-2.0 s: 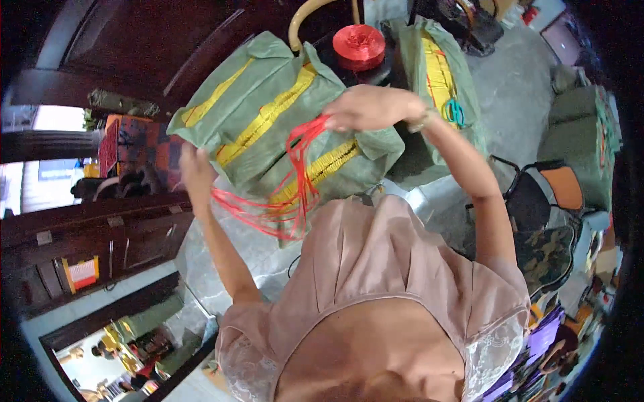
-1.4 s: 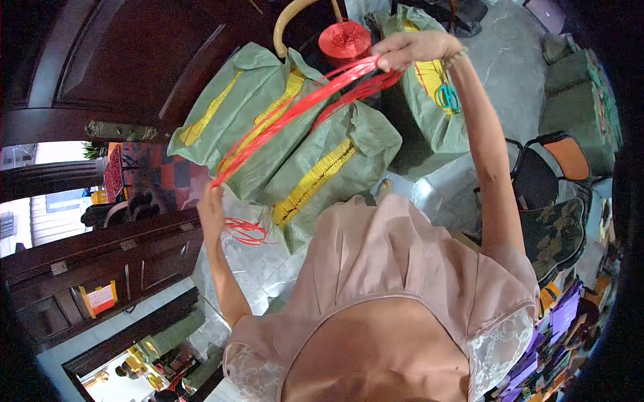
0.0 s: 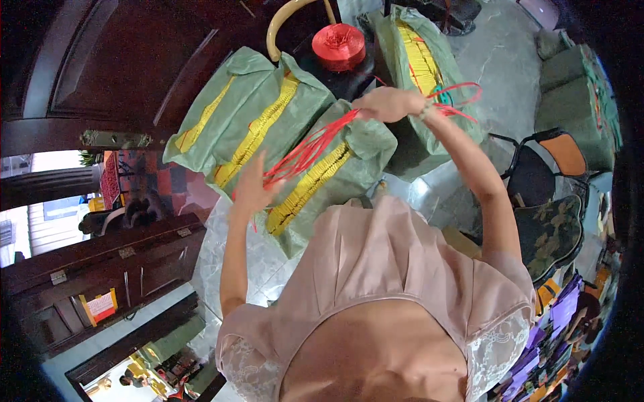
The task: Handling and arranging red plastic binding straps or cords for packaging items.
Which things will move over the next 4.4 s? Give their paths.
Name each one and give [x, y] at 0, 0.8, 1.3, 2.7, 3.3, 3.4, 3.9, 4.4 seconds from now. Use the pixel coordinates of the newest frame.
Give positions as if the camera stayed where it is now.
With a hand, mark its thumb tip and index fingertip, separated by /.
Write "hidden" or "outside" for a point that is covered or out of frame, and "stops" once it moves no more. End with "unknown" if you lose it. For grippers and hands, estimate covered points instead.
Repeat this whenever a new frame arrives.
bundle of red plastic straps: [322, 141] [327, 139] [319, 76] [244, 122] [310, 126] [301, 136] [307, 139] [299, 150]
left hand: [279, 176]/[266, 152] [328, 143]/[320, 126] [313, 101]/[317, 110] [122, 124]/[134, 126] [172, 262]/[173, 269] [183, 241]/[181, 251] [290, 173]/[287, 161] [257, 231]/[246, 221]
right hand: [358, 119]/[363, 114] [356, 126]/[356, 120] [350, 64]/[338, 66] [329, 124]/[350, 143] [433, 48]/[426, 61] [390, 76]/[394, 89] [345, 129]/[352, 126] [394, 55]/[406, 61]

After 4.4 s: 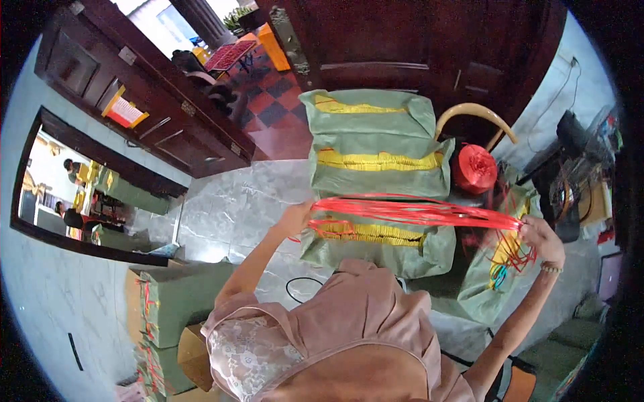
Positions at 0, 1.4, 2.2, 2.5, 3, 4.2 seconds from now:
bundle of red plastic straps: [413, 211] [419, 230] [442, 210] [462, 202] [440, 224] [428, 79]
left hand: [310, 217]/[312, 203] [385, 228]/[383, 226] [444, 212]/[439, 221] [457, 209]/[456, 213] [471, 168]/[470, 182] [239, 69]/[256, 86]
right hand: [520, 227]/[520, 237] [455, 246]/[457, 245] [488, 224]/[483, 223] [478, 206]/[467, 199] [464, 209]/[441, 199] [523, 84]/[519, 96]

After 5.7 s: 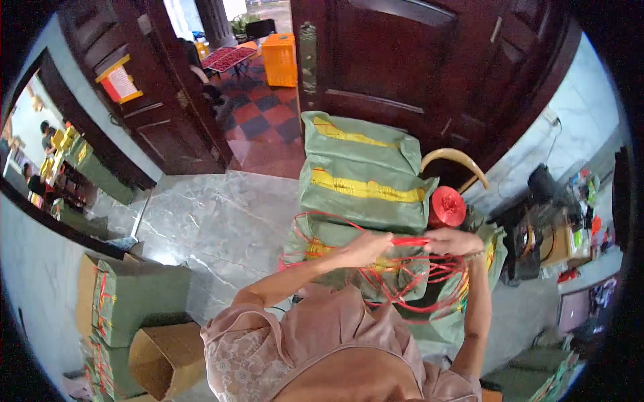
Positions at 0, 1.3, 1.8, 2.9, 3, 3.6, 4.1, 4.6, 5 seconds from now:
bundle of red plastic straps: [408, 242] [424, 252] [416, 265] [428, 246] [429, 245] [403, 262] [346, 227] [394, 223] [390, 246]
left hand: [386, 247]/[385, 244] [340, 238]/[336, 240] [407, 269]/[407, 266] [428, 251]/[421, 258] [429, 250]/[423, 257] [444, 226]/[440, 242] [184, 123]/[180, 140] [142, 213]/[142, 216] [343, 214]/[340, 193]
right hand: [429, 247]/[429, 251] [466, 269]/[466, 277] [422, 275]/[423, 272] [467, 256]/[464, 255] [469, 253]/[465, 252] [466, 229]/[454, 217] [409, 268]/[405, 275] [492, 227]/[480, 228] [415, 246]/[415, 252]

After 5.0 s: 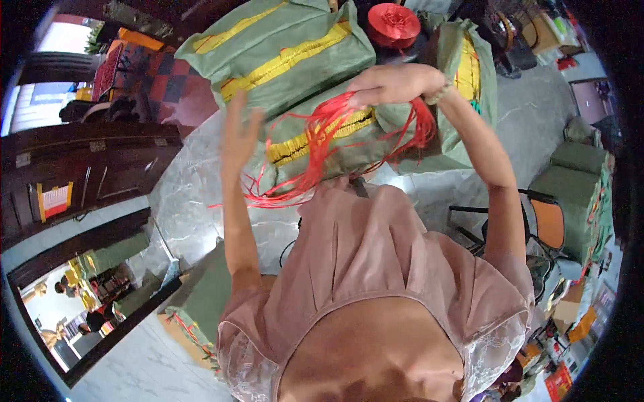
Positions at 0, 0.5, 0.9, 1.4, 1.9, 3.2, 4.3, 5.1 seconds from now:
bundle of red plastic straps: [327, 119] [375, 93] [355, 88] [367, 99] [358, 99] [373, 70] [262, 85] [261, 48]
left hand: [262, 117]/[245, 99] [275, 144]/[276, 136] [234, 164]/[231, 157] [340, 112]/[342, 92] [336, 123]/[329, 83] [379, 76]/[383, 82] [138, 52]/[144, 46] [89, 229]/[94, 235]
right hand: [355, 102]/[366, 103] [441, 85]/[446, 91] [425, 81]/[433, 88] [393, 103]/[393, 102] [399, 100]/[405, 96] [414, 55]/[407, 57] [319, 88]/[321, 126] [330, 16]/[334, 29]

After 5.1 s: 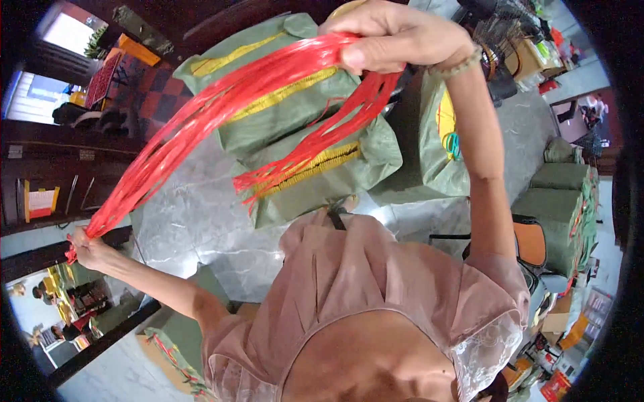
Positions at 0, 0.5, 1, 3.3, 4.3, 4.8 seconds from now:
bundle of red plastic straps: [262, 78] [341, 91] [302, 146] [330, 123] [354, 100] [364, 84]
left hand: [72, 240]/[77, 247] [104, 268]/[109, 274] [249, 144]/[223, 112] [308, 123]/[307, 98] [351, 109]/[351, 109] [367, 93]/[367, 88]
right hand: [344, 62]/[343, 73] [471, 53]/[460, 61] [323, 138]/[323, 136] [366, 126]/[369, 123] [393, 103]/[392, 100] [384, 69]/[373, 65]

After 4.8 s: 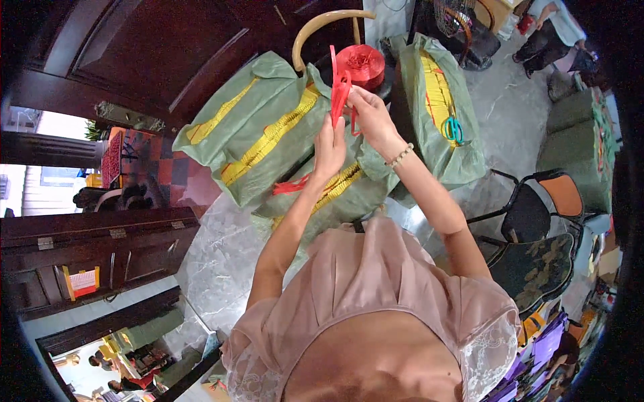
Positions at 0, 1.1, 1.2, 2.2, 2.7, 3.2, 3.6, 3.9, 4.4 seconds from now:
bundle of red plastic straps: [336, 113] [205, 164] [190, 163] [296, 169] [309, 186] [295, 152] [241, 115] [255, 131] [300, 182]
left hand: [342, 120]/[342, 114] [124, 173]/[141, 173] [74, 214]/[91, 223] [175, 289]/[173, 291] [307, 204]/[307, 192] [273, 201]/[272, 195] [173, 223]/[179, 221] [156, 265]/[154, 262] [302, 199]/[293, 177]
right hand: [348, 91]/[337, 90] [232, 142]/[246, 141] [240, 151]/[255, 135] [342, 123]/[344, 122] [313, 193]/[326, 179] [312, 131]/[324, 129] [333, 82]/[338, 92] [354, 77]/[358, 86] [310, 188]/[315, 174]

